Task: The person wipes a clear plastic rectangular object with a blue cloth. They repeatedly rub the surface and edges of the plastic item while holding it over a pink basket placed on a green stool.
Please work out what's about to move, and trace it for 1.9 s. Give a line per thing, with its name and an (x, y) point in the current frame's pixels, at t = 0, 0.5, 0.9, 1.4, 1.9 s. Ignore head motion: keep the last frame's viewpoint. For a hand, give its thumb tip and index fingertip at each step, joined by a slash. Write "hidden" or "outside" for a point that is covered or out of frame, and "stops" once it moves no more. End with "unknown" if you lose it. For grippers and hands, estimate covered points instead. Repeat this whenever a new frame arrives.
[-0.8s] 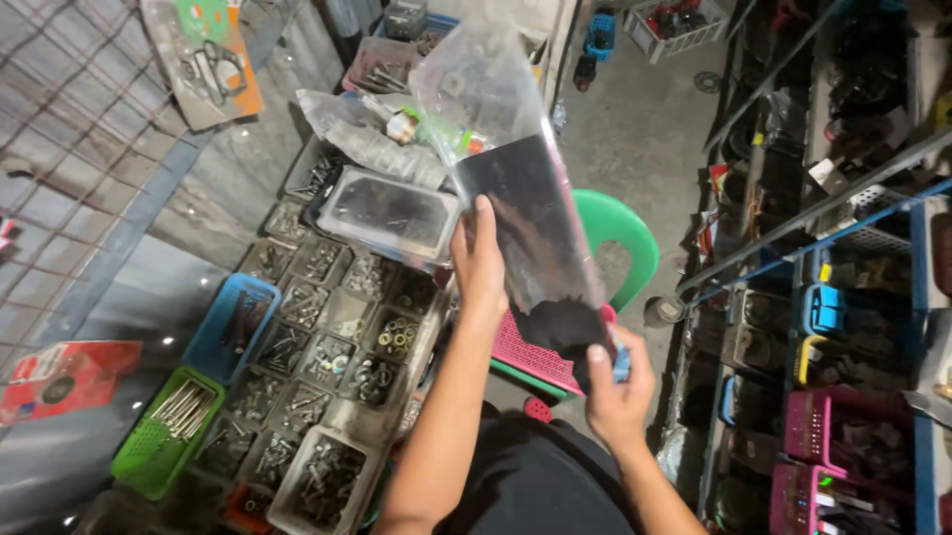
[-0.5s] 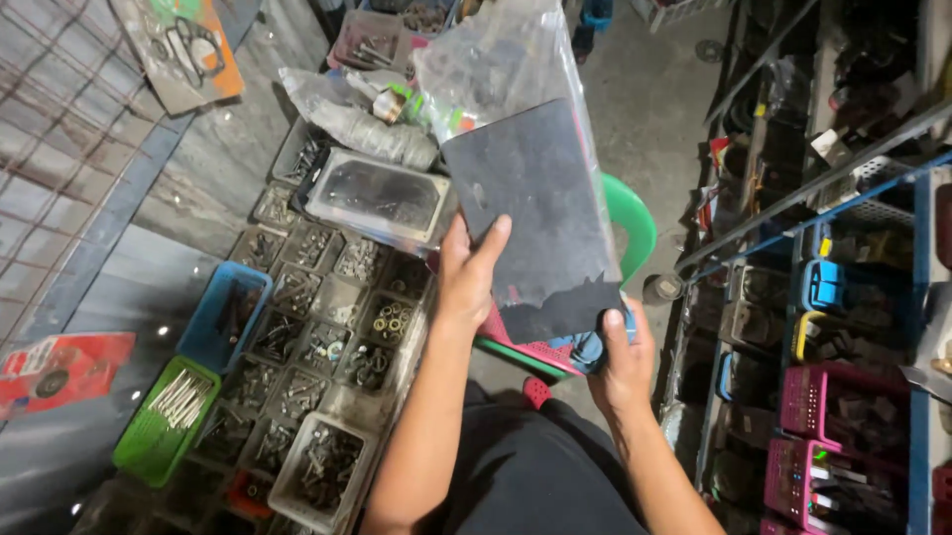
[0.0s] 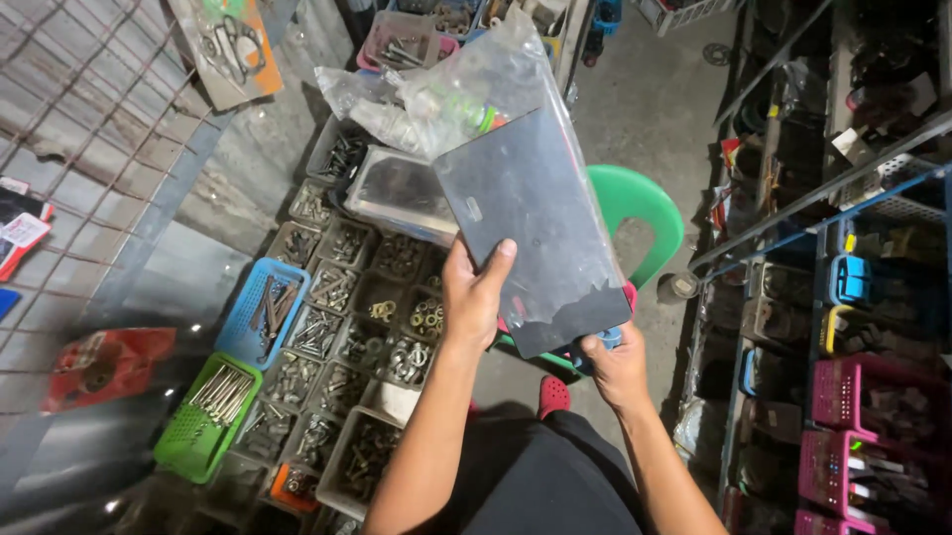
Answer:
dark rectangular panel in clear plastic sleeve: (531, 223) (527, 242) (575, 229) (638, 252) (633, 232)
blue cloth: (607, 339) (570, 360) (617, 365) (670, 372) (667, 319)
left hand: (519, 242)/(501, 227) (525, 316)/(504, 279) (580, 309)/(558, 265) (659, 358)/(598, 264) (583, 308)/(570, 253)
right hand: (582, 339)/(592, 323) (564, 366)/(587, 323) (701, 352)/(629, 295) (669, 344)/(668, 338) (636, 314)/(634, 313)

